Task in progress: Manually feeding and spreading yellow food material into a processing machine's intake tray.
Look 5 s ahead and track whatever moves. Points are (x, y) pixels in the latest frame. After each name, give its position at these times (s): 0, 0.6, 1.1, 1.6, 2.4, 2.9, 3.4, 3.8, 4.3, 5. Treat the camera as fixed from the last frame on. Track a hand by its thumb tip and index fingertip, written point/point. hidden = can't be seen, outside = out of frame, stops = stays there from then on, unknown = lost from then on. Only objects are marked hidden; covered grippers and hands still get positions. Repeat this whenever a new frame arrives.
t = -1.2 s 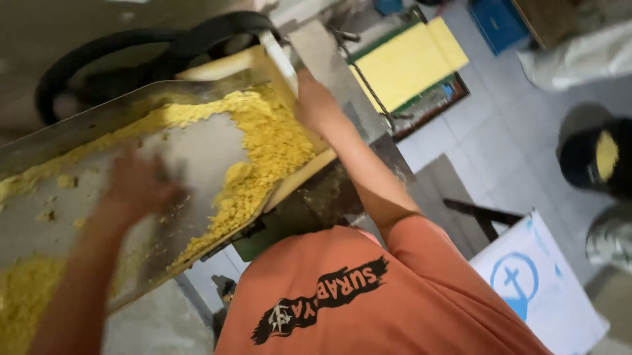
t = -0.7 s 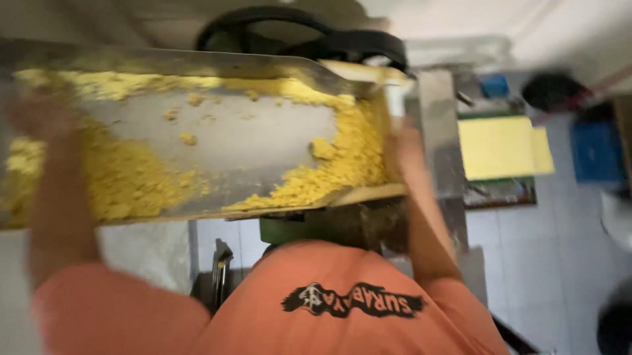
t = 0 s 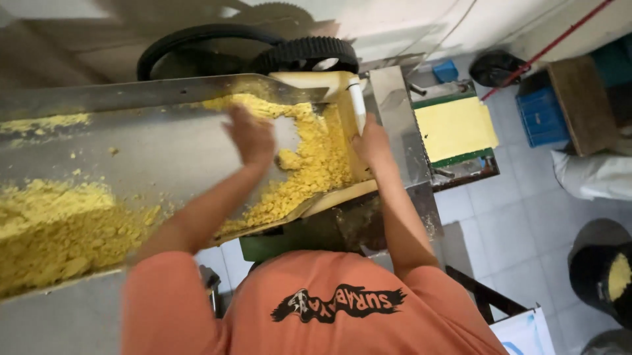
wooden pusher board with white handle: (354, 126) (370, 121) (350, 125) (354, 125) (369, 121) (346, 130) (351, 132) (355, 125) (349, 134) (389, 134)
crumbly yellow dough: (301, 163) (316, 169) (304, 178) (304, 178) (326, 154) (315, 150) (307, 158) (300, 135) (301, 153) (301, 153)
left hand: (262, 121)/(241, 105) (279, 145)/(290, 134) unknown
right hand: (352, 139)/(366, 121) (366, 131)/(380, 112) (348, 140)/(362, 119) (352, 141)/(365, 123) (371, 135)/(379, 116) (347, 148)/(359, 129) (351, 139)/(362, 126) (354, 138)/(366, 122) (350, 143)/(360, 129) (387, 142)/(407, 126)

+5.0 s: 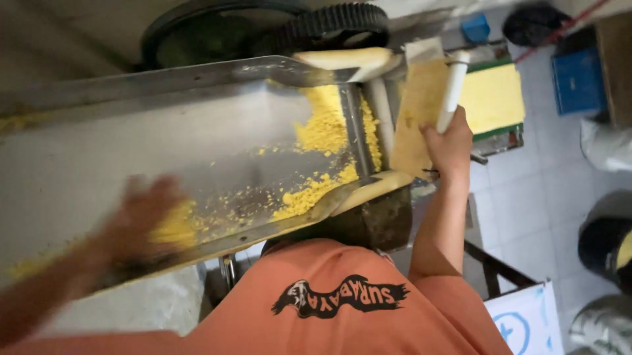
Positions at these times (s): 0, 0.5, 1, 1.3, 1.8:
wooden pusher board with white handle: (427, 116) (422, 109) (375, 115) (412, 113) (463, 135)
crumbly yellow dough: (321, 138) (349, 128) (343, 146) stops
left hand: (180, 253)/(180, 194) (329, 145)/(331, 115) (51, 139)/(29, 137) (235, 124)/(216, 104) (227, 214)/(237, 167)
right hand: (424, 126)/(448, 107) (415, 122)/(438, 102) (371, 133)/(388, 113) (402, 127)/(427, 105) (458, 150)/(483, 132)

